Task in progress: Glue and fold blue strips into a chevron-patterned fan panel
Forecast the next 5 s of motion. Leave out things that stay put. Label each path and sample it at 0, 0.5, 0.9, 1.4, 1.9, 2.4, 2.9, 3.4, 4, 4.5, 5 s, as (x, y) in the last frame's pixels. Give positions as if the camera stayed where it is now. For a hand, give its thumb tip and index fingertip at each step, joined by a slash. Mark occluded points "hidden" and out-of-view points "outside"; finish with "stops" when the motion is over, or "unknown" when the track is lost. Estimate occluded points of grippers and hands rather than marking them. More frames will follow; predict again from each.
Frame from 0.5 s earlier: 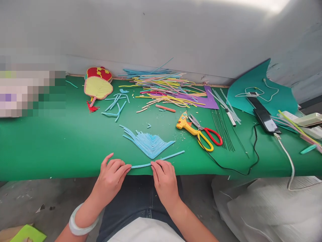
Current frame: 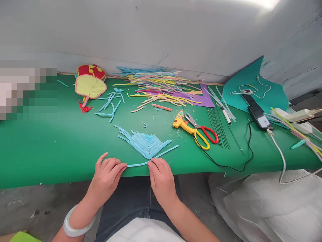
left hand: (122, 167)/(126, 166) (121, 166)/(125, 166) (116, 166)/(120, 165) (118, 168)/(122, 168) (117, 168)/(123, 169) (117, 169)/(123, 170) (119, 167)/(123, 168) (119, 167)/(123, 167) (119, 167)/(123, 167) (120, 161)/(124, 161) (123, 148)/(126, 150)

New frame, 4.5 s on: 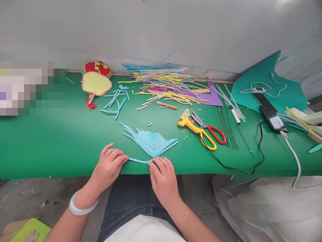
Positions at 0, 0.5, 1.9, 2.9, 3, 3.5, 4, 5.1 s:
left hand: (124, 158)/(128, 159) (127, 146)/(130, 148) (103, 138)/(98, 126) (146, 169)/(150, 159) stops

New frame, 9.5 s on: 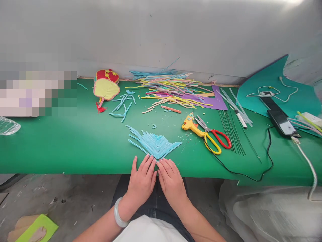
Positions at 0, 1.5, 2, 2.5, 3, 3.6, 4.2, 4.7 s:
long light-blue pipe cleaner strip: (156, 161) (158, 163) (158, 164) (159, 167) (153, 175) (158, 175) (157, 181) (157, 180)
left hand: (154, 171)/(157, 161) (153, 175)/(158, 166) (153, 176)/(158, 166) (149, 177)/(153, 174) (153, 172)/(151, 176) (156, 174)/(155, 177) (157, 179)/(152, 186) (156, 177)/(152, 183)
right hand: (161, 171)/(156, 163) (166, 167)/(163, 161) (165, 165)/(162, 160) (164, 166)/(161, 168) (164, 177)/(161, 177) (161, 174)/(159, 179) (159, 181)/(160, 188) (158, 181)/(159, 188)

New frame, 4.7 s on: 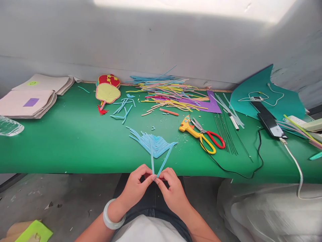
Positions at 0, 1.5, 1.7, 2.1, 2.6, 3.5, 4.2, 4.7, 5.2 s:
long light-blue pipe cleaner strip: (155, 177) (156, 164) (154, 161) (155, 164) (156, 161) (155, 159) (157, 159) stops
left hand: (155, 175)/(151, 180) (151, 158)/(146, 165) (150, 162)/(149, 167) (152, 169)/(156, 161) (157, 175)/(158, 160) (157, 176)/(158, 159) (158, 174)/(160, 158) (155, 174)/(159, 160) (157, 173)/(159, 158)
right hand: (156, 178)/(157, 184) (162, 153)/(165, 160) (161, 153)/(164, 159) (160, 153)/(164, 158) (171, 151)/(172, 155) (164, 151)/(161, 150) (170, 151)/(167, 147) (164, 153)/(157, 149) (162, 153)/(156, 150)

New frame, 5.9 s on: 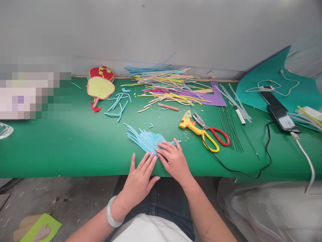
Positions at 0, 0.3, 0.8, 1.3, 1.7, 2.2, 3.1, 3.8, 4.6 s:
left hand: (157, 174)/(157, 157) (155, 173)/(157, 155) (153, 166)/(156, 156) (152, 159)/(157, 157) stops
right hand: (159, 153)/(155, 151) (159, 154)/(155, 151) (159, 153)/(155, 151) (159, 153)/(155, 151) (160, 153)/(155, 151) (174, 145)/(169, 140) (182, 145)/(179, 143) (183, 149)/(178, 152) (186, 150)/(179, 153)

